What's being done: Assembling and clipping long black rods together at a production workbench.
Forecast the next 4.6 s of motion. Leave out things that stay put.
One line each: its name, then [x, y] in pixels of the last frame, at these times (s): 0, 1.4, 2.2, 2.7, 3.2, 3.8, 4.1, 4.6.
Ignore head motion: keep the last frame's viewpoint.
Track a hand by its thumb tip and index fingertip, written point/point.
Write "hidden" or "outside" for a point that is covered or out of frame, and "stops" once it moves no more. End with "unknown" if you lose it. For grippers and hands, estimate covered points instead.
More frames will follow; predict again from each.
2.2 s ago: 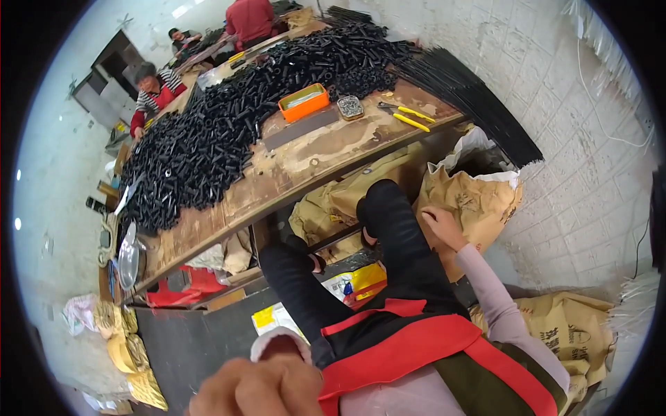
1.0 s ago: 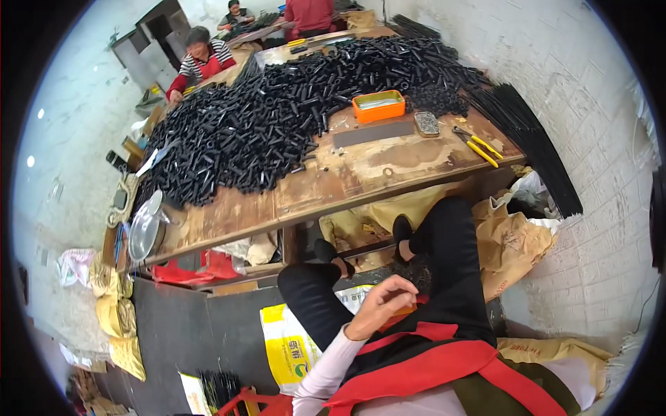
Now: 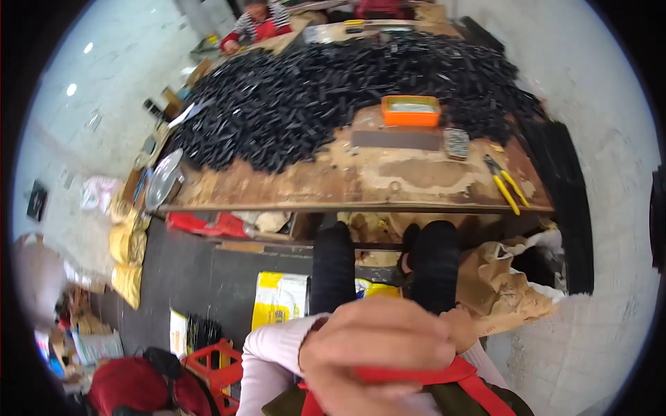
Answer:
left hand: [414, 383]/[419, 383] [394, 250]/[400, 250] [382, 203]/[399, 202] [410, 218]/[416, 206] [380, 245]/[380, 241] [387, 304]/[390, 296] [389, 307]/[393, 300] [388, 304]/[388, 297]
right hand: [444, 326]/[445, 324] [402, 166]/[395, 155] [365, 71]/[382, 66] [330, 57]/[330, 45] [501, 162]/[503, 160] [540, 202]/[546, 198] [548, 196]/[551, 192] [564, 173]/[570, 173]

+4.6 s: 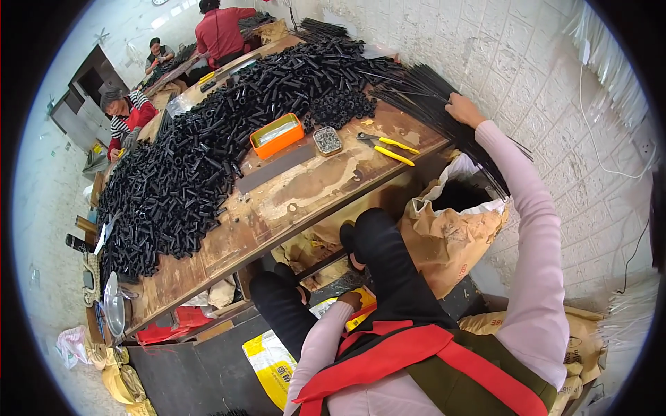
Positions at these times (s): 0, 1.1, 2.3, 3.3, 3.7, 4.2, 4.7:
bunch of long black rods: [450, 106] [238, 209] [255, 252] [258, 183] [266, 229] [259, 229] [265, 229]
left hand: [361, 306]/[358, 300] [255, 225]/[281, 227] [276, 272]/[284, 257] [267, 221]/[283, 209] [259, 219]/[279, 208] [263, 240]/[280, 224] [267, 234]/[286, 218]
right hand: [444, 105]/[451, 101] [249, 168]/[251, 180] [237, 135]/[268, 161] [211, 131]/[198, 141] [209, 164]/[198, 168] [226, 175]/[217, 174] [219, 159]/[207, 172]

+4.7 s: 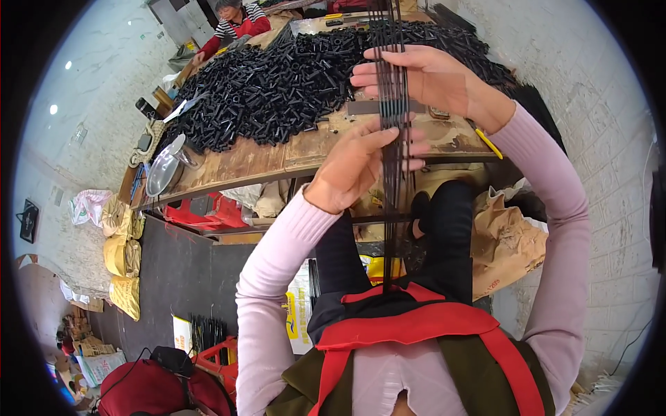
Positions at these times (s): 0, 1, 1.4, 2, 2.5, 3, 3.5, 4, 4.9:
bunch of long black rods: [393, 125] [392, 125] [380, 135] [381, 120] [386, 109] [380, 101] [381, 120] [378, 132] [381, 132]
thin silver wire: hidden hidden hidden hidden hidden hidden [396, 91] [388, 98] [380, 100]
left hand: [396, 127]/[411, 127] [357, 115]/[396, 117] [358, 95]/[371, 98] [387, 118]/[390, 108] [390, 133]/[394, 120] [395, 136]/[402, 115] [387, 106]/[387, 95] [377, 103]/[381, 97] [386, 111]/[388, 97]
right hand: [386, 55]/[364, 62] [388, 116]/[377, 112] [379, 170]/[372, 170] [379, 165]/[372, 156] [406, 127]/[401, 123] [397, 83]/[397, 83] [407, 88]/[394, 77] [421, 112]/[387, 92] [411, 104]/[397, 90]

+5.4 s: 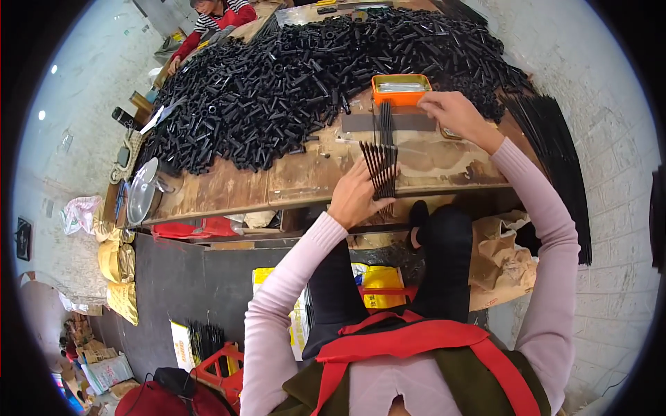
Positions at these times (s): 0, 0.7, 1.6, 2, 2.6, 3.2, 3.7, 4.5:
bunch of long black rods: [384, 161] [385, 152] [384, 152] [384, 152] [386, 157] [386, 189] [385, 204] [385, 205]
thin silver wire: [377, 146] [369, 188] [370, 183] [370, 180] [407, 174] [414, 271] [379, 306] [378, 310]
right hand: [424, 105]/[424, 104] [400, 82]/[398, 80] [410, 109]/[401, 104] [397, 105]/[395, 103] [398, 103]/[397, 100] [405, 87]/[400, 84] [404, 111]/[394, 107] [399, 114]/[390, 110]

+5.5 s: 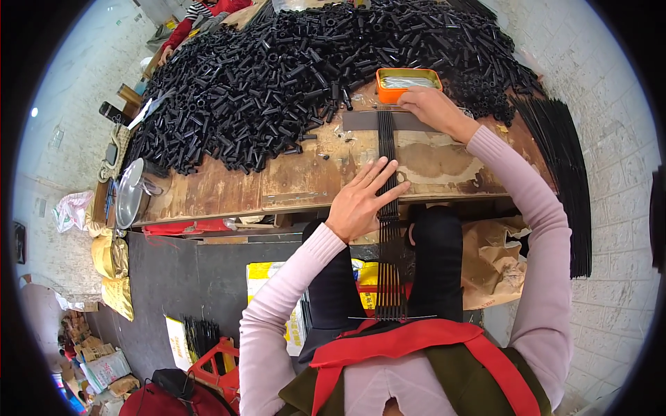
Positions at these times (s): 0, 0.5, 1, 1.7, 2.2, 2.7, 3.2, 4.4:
bunch of long black rods: [388, 213] [387, 180] [441, 205] [450, 296] [416, 273] [431, 265] [434, 243] [407, 235]
thin silver wire: [392, 317] [396, 210] hidden hidden hidden hidden hidden hidden
left hand: [374, 208]/[408, 183] [394, 146]/[402, 128] [429, 207]/[439, 235] [402, 251]/[417, 218] [405, 314]/[410, 305] [384, 300]/[381, 293] [399, 309]/[389, 308] [337, 94]/[331, 83]
right hand: [406, 107]/[402, 103] [387, 237]/[371, 212] outside/[447, 15] [497, 195]/[466, 217] [409, 282]/[394, 294] [419, 282]/[406, 280] [424, 249]/[415, 258] [403, 236]/[398, 244]

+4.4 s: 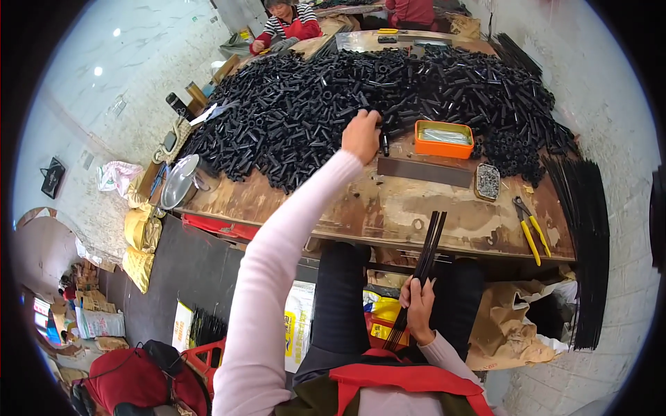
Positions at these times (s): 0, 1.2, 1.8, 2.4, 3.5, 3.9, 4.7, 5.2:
bunch of long black rods: [418, 279] [405, 275] [410, 275] [410, 269] [414, 264] [427, 263] [418, 264] [426, 266]
short black plastic tube: hidden hidden [330, 170] [256, 178] [367, 289] [358, 292] [366, 187] [448, 203]
left hand: [381, 138]/[377, 127] [346, 182]/[336, 174] [341, 173]/[335, 173] [277, 169]/[266, 158] [383, 293]/[388, 293] [368, 296]/[379, 297] [381, 187]/[392, 189] [467, 216]/[475, 225]
right hand: [415, 279]/[409, 286] [401, 266]/[398, 263] [407, 257]/[403, 253] [416, 250]/[413, 244] [412, 252]/[409, 246] [423, 253]/[419, 249] [414, 259]/[411, 254] [443, 273]/[409, 270]

